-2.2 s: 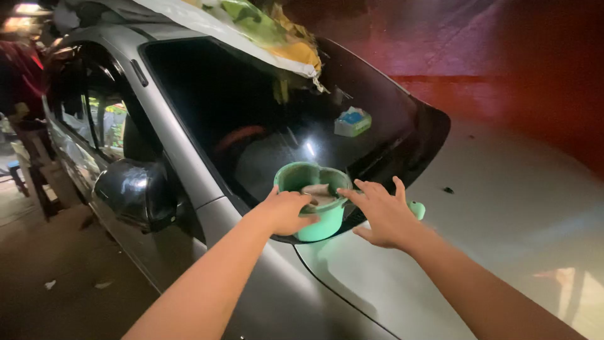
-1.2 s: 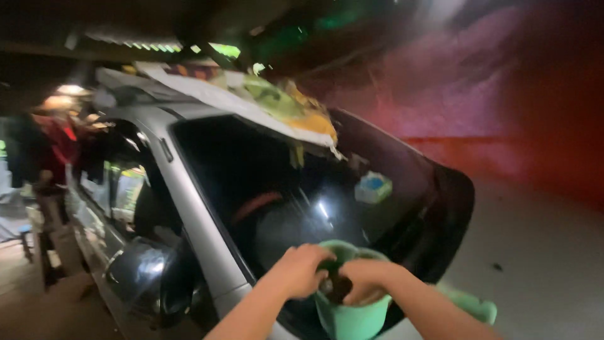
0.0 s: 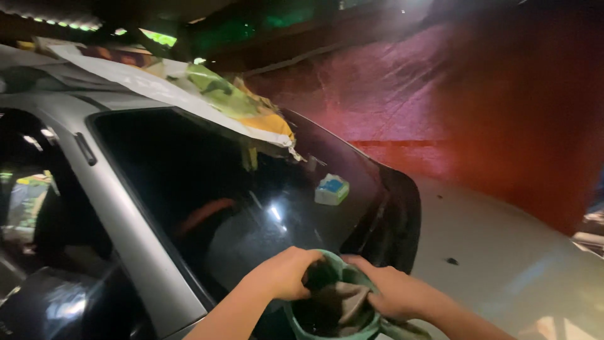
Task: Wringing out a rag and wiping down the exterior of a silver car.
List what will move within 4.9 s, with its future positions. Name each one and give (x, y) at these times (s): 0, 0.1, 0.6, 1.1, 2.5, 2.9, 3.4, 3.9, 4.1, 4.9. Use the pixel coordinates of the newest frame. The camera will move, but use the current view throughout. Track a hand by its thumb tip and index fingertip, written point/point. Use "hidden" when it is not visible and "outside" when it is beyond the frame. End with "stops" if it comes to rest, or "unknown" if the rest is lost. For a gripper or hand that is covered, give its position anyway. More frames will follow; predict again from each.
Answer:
beige cleaning rag: (349, 300) (349, 299) (348, 300) (341, 296) (334, 301) (335, 256) (328, 264) (330, 258) (338, 253) (333, 252)
green plastic water dipper: (335, 304) (338, 303) (345, 320) (349, 327) (347, 324) (356, 334) stops
left hand: (308, 293)/(326, 266) (305, 306)/(317, 274) outside/(328, 288) outside/(312, 306) (324, 321)/(310, 284) (348, 288)/(327, 250) (309, 247)/(325, 229) (318, 253)/(324, 221) (311, 266)/(317, 214) (348, 246)/(348, 238)
right hand: (365, 292)/(342, 257) (365, 287)/(336, 259) (366, 282)/(331, 250) (364, 280)/(342, 265) (345, 291)/(343, 284) (323, 207)/(326, 206) (344, 271)/(329, 220) (338, 255)/(323, 236) (344, 245)/(330, 227) (344, 237)/(324, 219)

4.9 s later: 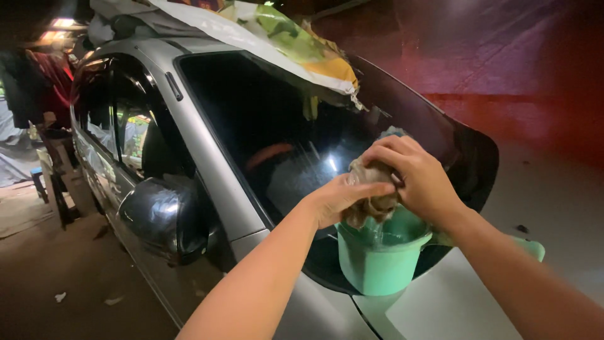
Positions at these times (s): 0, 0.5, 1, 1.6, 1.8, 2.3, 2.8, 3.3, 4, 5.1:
beige cleaning rag: (370, 189) (370, 203) (369, 200) (373, 212) (378, 214) (380, 206) (383, 203) (388, 195) (385, 192) (368, 197)
left hand: (388, 189)/(390, 184) (383, 214)/(389, 195) (384, 224)/(371, 183) (382, 234)/(372, 213) (383, 234)/(378, 215) (376, 211)/(370, 203) (369, 204)/(371, 196) (371, 196)/(375, 188) (369, 189)/(376, 180) (367, 202)/(359, 195)
right hand: (385, 180)/(367, 160) (386, 202)/(358, 176) (381, 199)/(363, 180) (390, 212)/(377, 200) (388, 223)/(380, 205) (399, 213)/(397, 214) (390, 226)/(401, 218) (387, 225)/(397, 217) (375, 219)/(380, 209) (373, 199)/(369, 181)

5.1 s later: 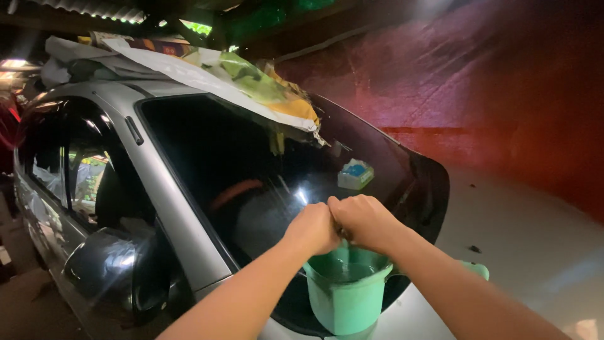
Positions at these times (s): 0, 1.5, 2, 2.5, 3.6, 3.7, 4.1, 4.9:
beige cleaning rag: (338, 229) (344, 225) (376, 165) (493, 194) outside outside outside outside
left hand: (338, 234)/(330, 227) (322, 229)/(325, 208) (343, 155)/(358, 155) (498, 182)/(488, 186) outside outside outside outside
right hand: (343, 231)/(338, 213) (340, 254)/(331, 208) (381, 165)/(372, 159) (530, 179)/(518, 176) outside outside outside outside

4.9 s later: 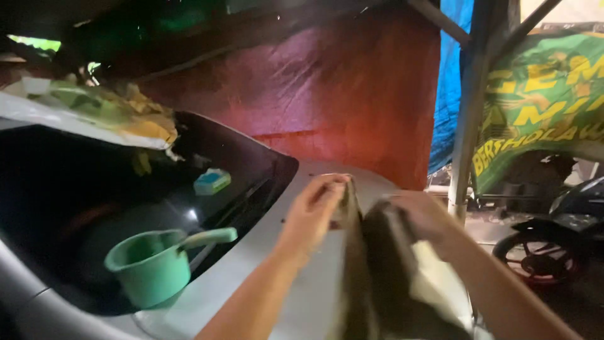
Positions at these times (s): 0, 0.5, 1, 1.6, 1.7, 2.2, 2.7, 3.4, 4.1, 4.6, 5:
beige cleaning rag: (382, 269) (416, 201) (378, 232) (332, 263) (335, 264) (318, 233) (327, 244) (324, 241) (325, 240) (334, 220) (345, 172)
left hand: (334, 182)/(342, 179) (375, 156)/(362, 140) (355, 227)/(343, 219) (313, 228)/(310, 207) (331, 236)/(323, 225) (344, 229)/(347, 234) (350, 227)/(351, 228) (353, 239)/(346, 236) (353, 243)/(356, 244) (327, 211)/(301, 193) (315, 166)/(315, 164)
right hand: (395, 199)/(389, 207) (416, 139)/(406, 138) (386, 175)/(377, 178) (329, 208)/(324, 208) (325, 212)/(321, 213) (331, 196)/(325, 195) (330, 191)/(324, 183) (330, 195)/(328, 187) (332, 194)/(329, 188) (329, 160)/(321, 160) (361, 128)/(356, 127)

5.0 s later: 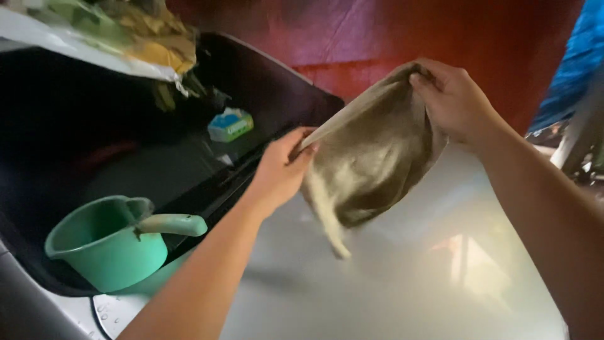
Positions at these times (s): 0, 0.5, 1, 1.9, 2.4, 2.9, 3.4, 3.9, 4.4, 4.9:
beige cleaning rag: (373, 156) (424, 234) (423, 281) (392, 309) (384, 288) (408, 303) (375, 308) (343, 322) (352, 294) (332, 293)
left hand: (318, 144)/(322, 139) (336, 151)/(342, 159) (399, 229)/(379, 216) (353, 295)/(311, 243) (265, 220)/(255, 184) (300, 197)/(274, 162) (277, 260)/(272, 201) (276, 319)/(288, 304) (311, 311)/(308, 270) (290, 302)/(281, 265)
right hand: (413, 77)/(404, 75) (434, 66)/(418, 64) (464, 134)/(426, 151) (442, 199)/(412, 178) (453, 187)/(425, 169) (495, 153)/(472, 128) (449, 223)/(417, 184) (401, 301)/(395, 298) (322, 308)/(316, 283) (320, 283)/(329, 248)

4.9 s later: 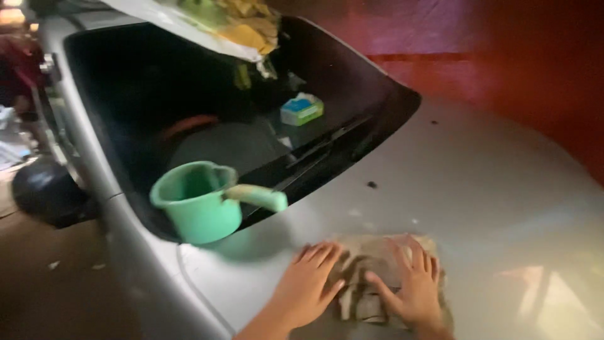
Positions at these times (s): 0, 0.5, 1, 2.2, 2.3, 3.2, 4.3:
beige cleaning rag: (379, 281) (444, 298) (235, 275) (422, 334) (421, 320) (274, 300) (233, 275)
left hand: (338, 280)/(333, 246) (131, 230)/(118, 220) (144, 202)/(141, 192) (155, 205)/(152, 199) (157, 207)/(155, 200) (154, 216)/(158, 211) (158, 217)/(161, 215)
right hand: (368, 270)/(383, 239) (428, 299)/(436, 280) (215, 286)/(232, 261) (415, 333)/(421, 323) (413, 316)/(429, 315) (285, 330)/(277, 305) (214, 289)/(235, 281)

